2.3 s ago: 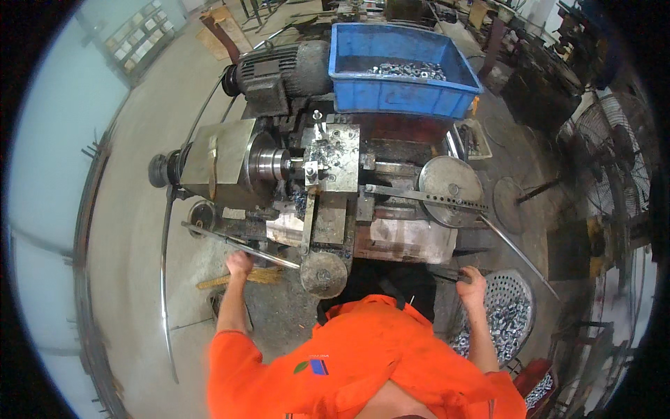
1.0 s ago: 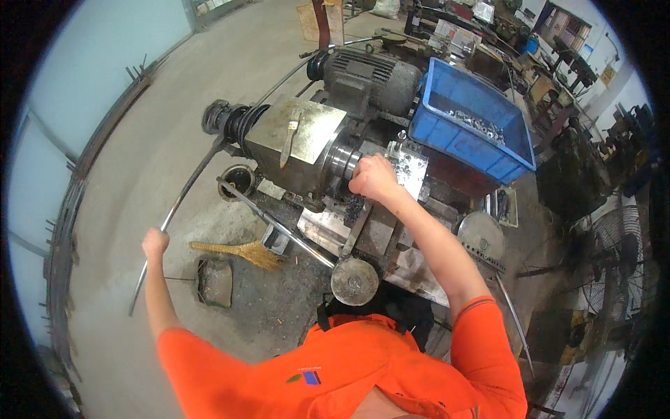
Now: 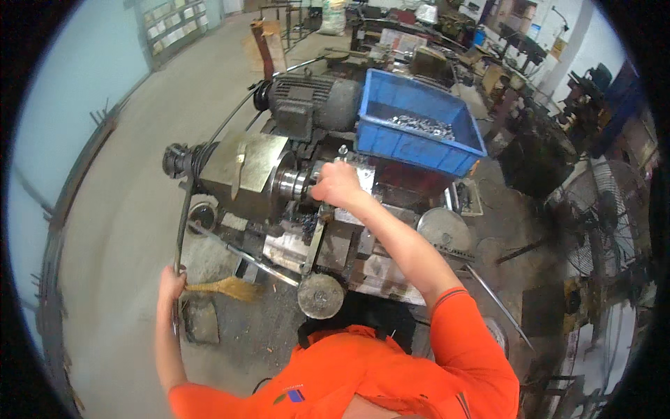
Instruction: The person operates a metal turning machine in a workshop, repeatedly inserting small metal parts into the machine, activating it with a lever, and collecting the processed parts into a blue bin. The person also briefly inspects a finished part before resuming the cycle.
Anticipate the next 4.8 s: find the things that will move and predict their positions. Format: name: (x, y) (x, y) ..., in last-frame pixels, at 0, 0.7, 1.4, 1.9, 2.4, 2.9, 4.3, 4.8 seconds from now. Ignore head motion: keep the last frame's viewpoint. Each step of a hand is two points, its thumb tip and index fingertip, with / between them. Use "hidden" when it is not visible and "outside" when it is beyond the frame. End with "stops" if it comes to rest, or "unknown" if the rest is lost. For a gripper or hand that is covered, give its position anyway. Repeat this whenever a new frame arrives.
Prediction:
long curved steel lever: (182, 225) (184, 216) (184, 216) (184, 216) (184, 216) (185, 223) (159, 219) (167, 225)
small metal nut: (312, 189) (477, 245) hidden hidden hidden hidden hidden hidden
small metal nut: hidden hidden hidden (470, 347) (485, 340) (403, 223) (318, 186) (315, 188)
left hand: (184, 275)/(182, 274) (174, 264)/(174, 256) (168, 257)/(171, 253) (167, 258)/(170, 254) (172, 255)/(175, 252) (185, 270)/(181, 267) (147, 259)/(142, 253) (234, 267)/(231, 262)
right hand: (324, 188)/(330, 182) (487, 259)/(487, 245) (465, 356)/(469, 355) (463, 358)/(465, 350) (468, 351)/(471, 347) (412, 252)/(403, 234) (337, 209)/(333, 195) (482, 288)/(484, 277)

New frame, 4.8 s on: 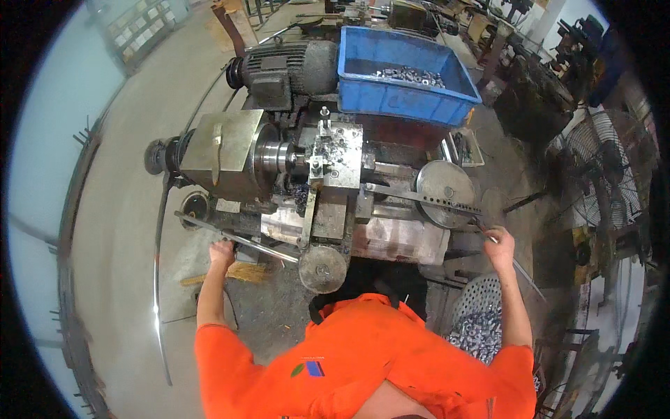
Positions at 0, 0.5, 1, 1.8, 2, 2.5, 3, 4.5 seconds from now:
straight steel feed lever on large disc: (512, 260) (476, 268) (456, 277) (509, 255) stops
small metal nut: (296, 158) (296, 158) (296, 158) (296, 158) (296, 158) (296, 158) (296, 158) (478, 189)
left hand: (235, 253)/(231, 249) (197, 224)/(200, 228) (208, 221)/(206, 220) (201, 229)/(207, 232) (236, 253)/(227, 250) (246, 257)/(236, 252) (153, 251)/(148, 247) (177, 258)/(177, 256)
right hand: (490, 242)/(490, 230) (484, 301)/(488, 300) (454, 315)/(453, 314) (493, 261)/(507, 244) (471, 275)/(479, 256) (464, 252)/(463, 237) (321, 169)/(313, 159) (481, 204)/(478, 191)

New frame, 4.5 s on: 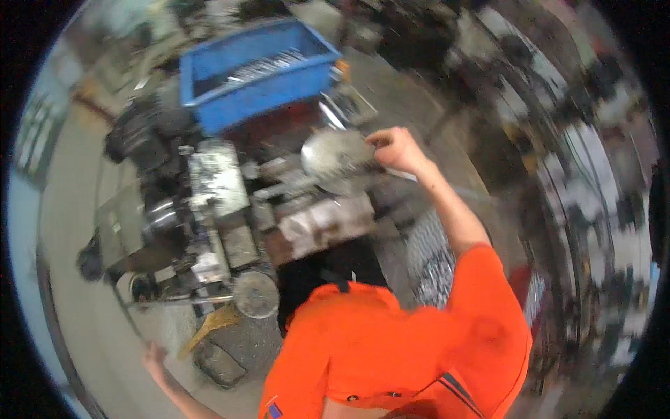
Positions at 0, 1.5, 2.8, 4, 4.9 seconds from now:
long curved steel lever: (120, 301) (128, 321) (113, 317) (118, 325) (118, 325)
straight steel feed lever on large disc: (445, 185) (445, 185) (445, 185) (425, 204) (405, 219)
small metal nut: hidden (272, 174) (212, 186) (199, 198) (199, 198)
left hand: (152, 340)/(152, 338) (167, 351)/(162, 353) (138, 378)/(135, 379) (150, 300)/(157, 302) (157, 292)/(165, 299)
right hand: (382, 154)/(374, 142) (276, 194)/(258, 195) (185, 206)/(193, 199) (446, 228)/(452, 225) (429, 257)/(432, 249)

